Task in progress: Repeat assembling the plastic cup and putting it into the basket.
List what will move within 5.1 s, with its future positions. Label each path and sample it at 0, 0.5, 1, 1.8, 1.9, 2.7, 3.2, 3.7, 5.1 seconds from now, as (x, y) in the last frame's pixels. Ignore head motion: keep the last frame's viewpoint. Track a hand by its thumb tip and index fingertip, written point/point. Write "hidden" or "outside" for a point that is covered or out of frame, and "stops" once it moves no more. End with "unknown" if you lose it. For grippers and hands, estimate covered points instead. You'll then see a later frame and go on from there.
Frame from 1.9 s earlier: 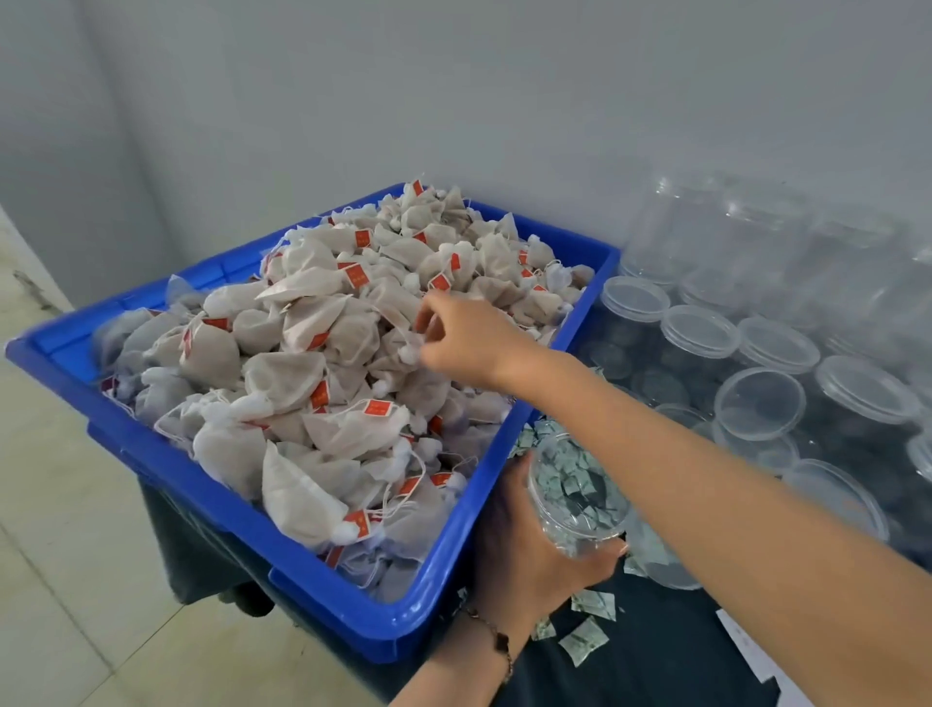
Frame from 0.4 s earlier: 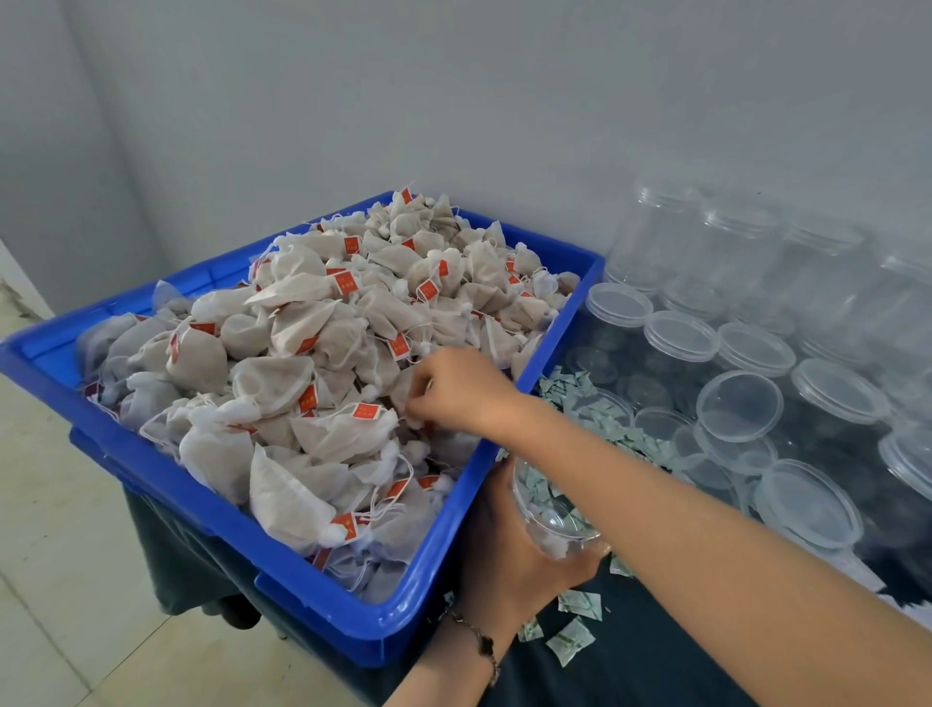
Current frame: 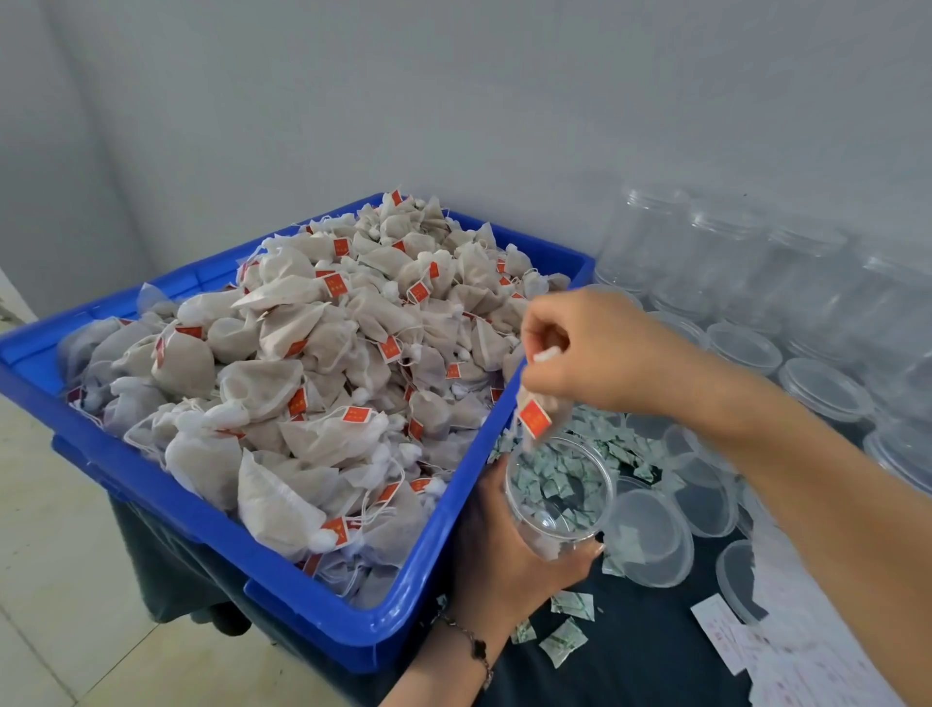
clear plastic cup: (558, 497) (558, 497) (558, 498) (543, 511) (551, 501) (560, 499) (559, 498) (559, 499) (551, 512)
white tea bag with red tag: hidden (416, 400) (520, 385) (534, 518) (532, 514) (548, 519) (548, 518) (548, 517) hidden
white tea bag with red tag: hidden hidden hidden hidden hidden hidden (432, 323) (584, 412) hidden
right hand: (519, 396)/(529, 387) (403, 397)/(429, 394) (520, 368)/(503, 360) (419, 338)/(418, 335) (434, 324)/(426, 324) (408, 295)/(397, 291) (448, 311)/(417, 297) (594, 418)/(569, 404) (419, 404)/(410, 404)

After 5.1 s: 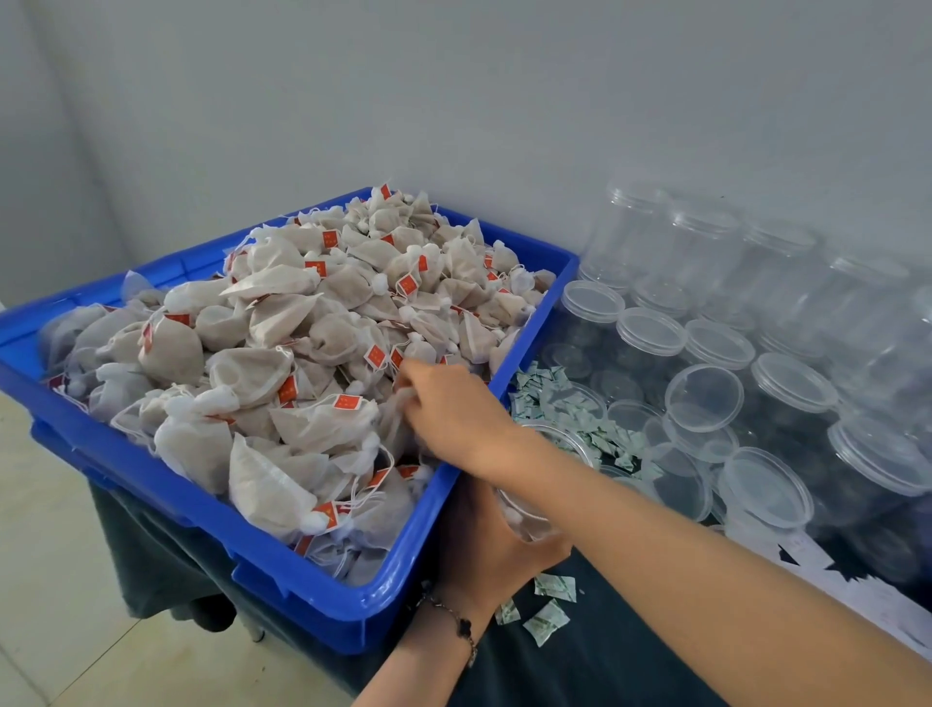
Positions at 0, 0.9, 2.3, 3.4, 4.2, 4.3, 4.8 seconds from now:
clear plastic cup: (536, 499) (576, 527) (680, 587) (738, 632) (737, 631) (738, 632) (782, 647)
white tea bag with red tag: (398, 418) (474, 354) (664, 570) (729, 619) (728, 618) (729, 617) hidden
small green desiccant packet: hidden hidden (659, 604) (727, 650) (726, 649) (726, 650) hidden
white paper slip with red print: hidden hidden hidden (821, 666) (876, 615) (841, 611) (780, 630)
left hand: (575, 529)/(502, 454) (619, 590)/(536, 467) (733, 679)/(643, 513) outside/(698, 560) outside/(692, 565) outside/(694, 563) outside/(743, 584)
right hand: (408, 393)/(400, 393) (482, 329)/(475, 323) (747, 568)/(722, 551) (822, 657)/(823, 658) (903, 614)/(888, 613) (858, 598)/(837, 598) (801, 633)/(788, 572)

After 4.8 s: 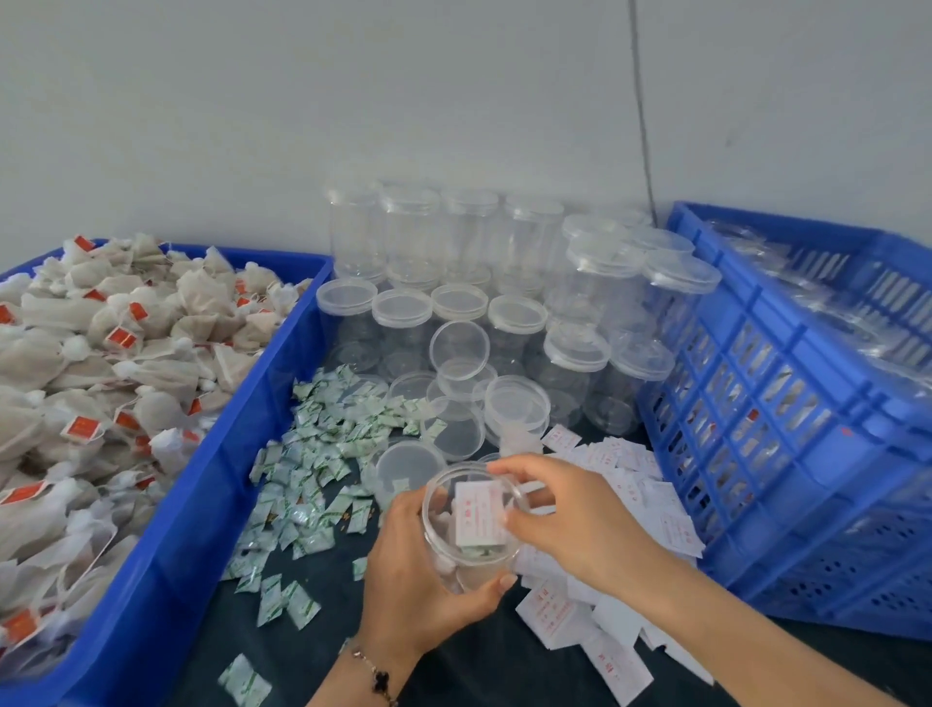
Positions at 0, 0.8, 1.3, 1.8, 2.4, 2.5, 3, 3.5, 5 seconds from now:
clear plastic cup: (475, 525) outside (886, 257) (817, 260) (809, 260) (823, 252) (822, 252) hidden hidden
white paper slip with red print: (479, 513) outside (892, 242) (818, 247) (804, 257) (815, 249) (829, 248) hidden hidden
left hand: (512, 577)/(457, 491) outside (858, 258)/(845, 221) (783, 258)/(788, 229) (785, 257)/(776, 233) (790, 238)/(773, 219) (722, 137)/(682, 126) (429, 180)/(388, 164) (430, 266)/(401, 234)
right hand: (498, 507)/(474, 467) outside (881, 221)/(891, 238) (809, 235)/(811, 244) (805, 242)/(800, 228) (814, 246)/(823, 220) (830, 174)/(816, 150) (581, 204)/(572, 187) (421, 258)/(424, 236)

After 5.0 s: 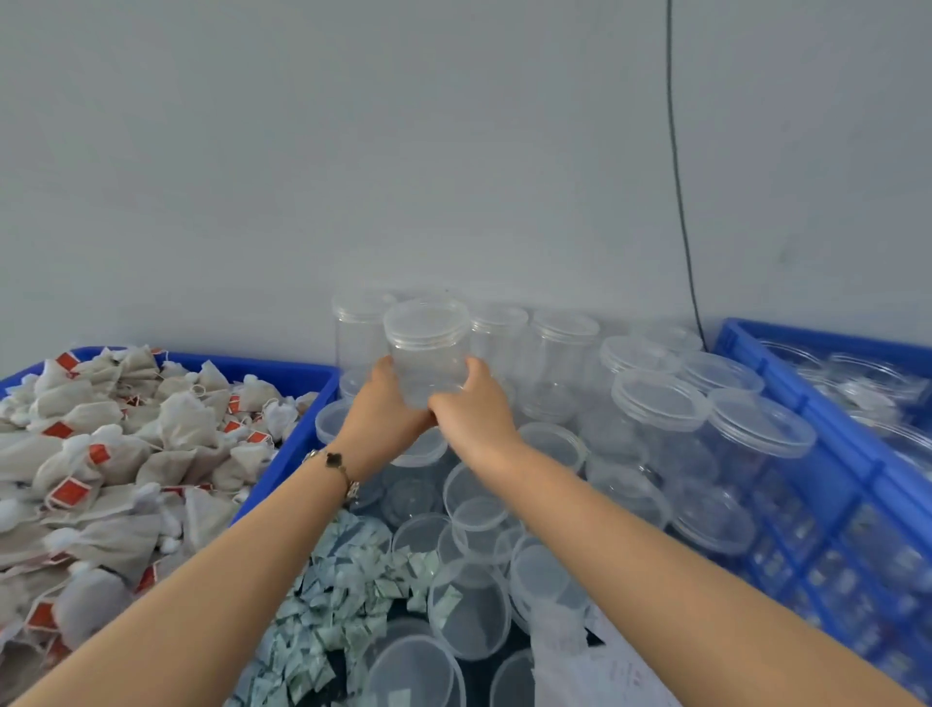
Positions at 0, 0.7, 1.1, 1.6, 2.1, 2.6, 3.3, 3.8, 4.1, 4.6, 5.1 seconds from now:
clear plastic cup: (428, 357) outside outside outside outside outside (351, 674) (356, 680) (346, 694) (344, 681) (342, 670)
translucent round lid: (427, 321) outside outside outside outside (463, 579) (473, 622) stops
white tea bag with red tag: hidden hidden hidden hidden hidden hidden (200, 502) (79, 641) outside outside outside
left hand: (449, 403)/(415, 363) outside outside outside outside outside outside outside/(207, 697) outside/(200, 705) unknown
right hand: (437, 398)/(443, 367) outside/(486, 662) outside outside outside (450, 665)/(475, 542) (178, 500)/(178, 488) (89, 590)/(84, 608) outside unknown

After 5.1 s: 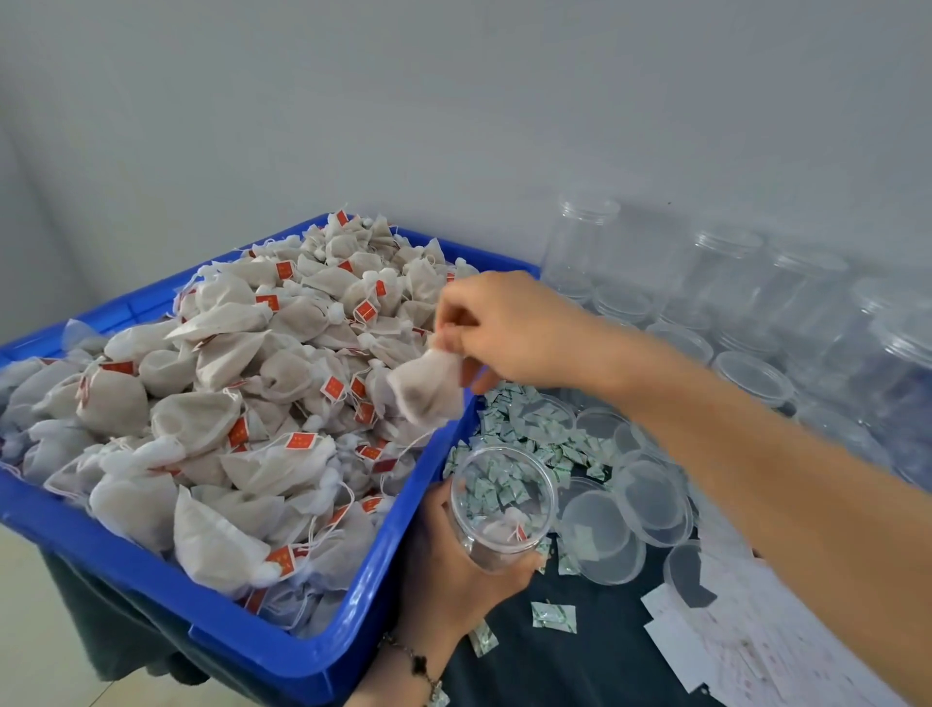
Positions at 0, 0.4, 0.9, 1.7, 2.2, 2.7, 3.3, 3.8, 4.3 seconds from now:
clear plastic cup: (501, 509) (500, 512) (500, 511) (500, 500) (530, 405) (529, 426) stops
white tea bag with red tag: (427, 388) (503, 496) (498, 535) hidden hidden hidden hidden hidden hidden
white tea bag with red tag: hidden hidden (385, 385) (503, 522) (525, 429) (524, 444) hidden hidden hidden
white tea bag with red tag: hidden hidden hidden hidden (466, 320) (452, 331) (514, 401) (516, 411) (518, 421)
white tea bag with red tag: hidden hidden hidden hidden hidden (459, 370) (459, 370) (476, 350) (495, 327)
left hand: (545, 570)/(476, 481) (537, 562)/(463, 484) (537, 560)/(463, 470) (547, 545)/(471, 466) (565, 439)/(484, 385) (568, 472)/(490, 391) (557, 439)/(481, 392) unknown
right hand: (435, 336)/(444, 350) (493, 453)/(506, 462) (386, 392)/(392, 382) (512, 498)/(493, 479) (472, 308)/(471, 310) (454, 321)/(437, 301) (530, 376)/(523, 362) unknown

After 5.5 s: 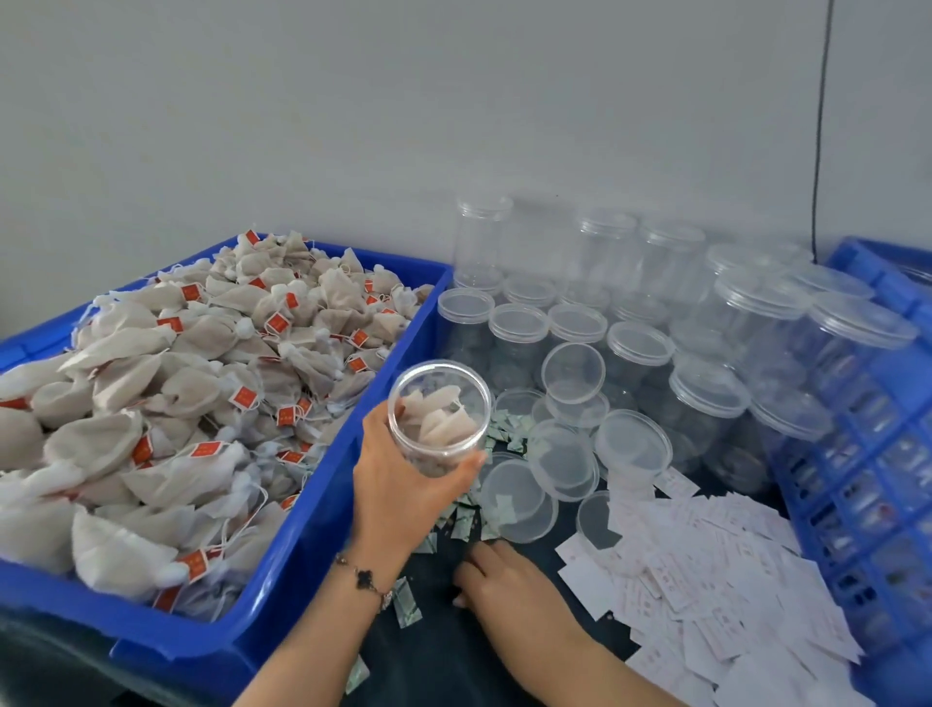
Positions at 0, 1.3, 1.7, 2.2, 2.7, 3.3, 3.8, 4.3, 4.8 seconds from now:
clear plastic cup: (438, 418) (597, 570) (595, 568) (594, 568) (596, 570) (590, 567) (586, 566) (660, 523) outside
white tea bag with red tag: (444, 424) (608, 576) (606, 574) (607, 575) (608, 577) hidden hidden hidden hidden
white paper slip with red print: hidden hidden hidden hidden hidden (588, 578) (611, 575) (668, 528) hidden
left hand: (484, 461)/(414, 400) (645, 649)/(578, 527) (640, 647)/(571, 534) (640, 644)/(568, 530) (642, 649)/(576, 527) (640, 637)/(574, 527) (633, 636)/(578, 528) (749, 607)/(625, 479) outside
right hand: (461, 641)/(468, 619) (688, 536)/(669, 506) (665, 576)/(667, 571) (672, 506)/(671, 507) (615, 515)/(605, 479) (623, 573)/(595, 558) (593, 588)/(629, 613) (733, 497)/(720, 491) outside

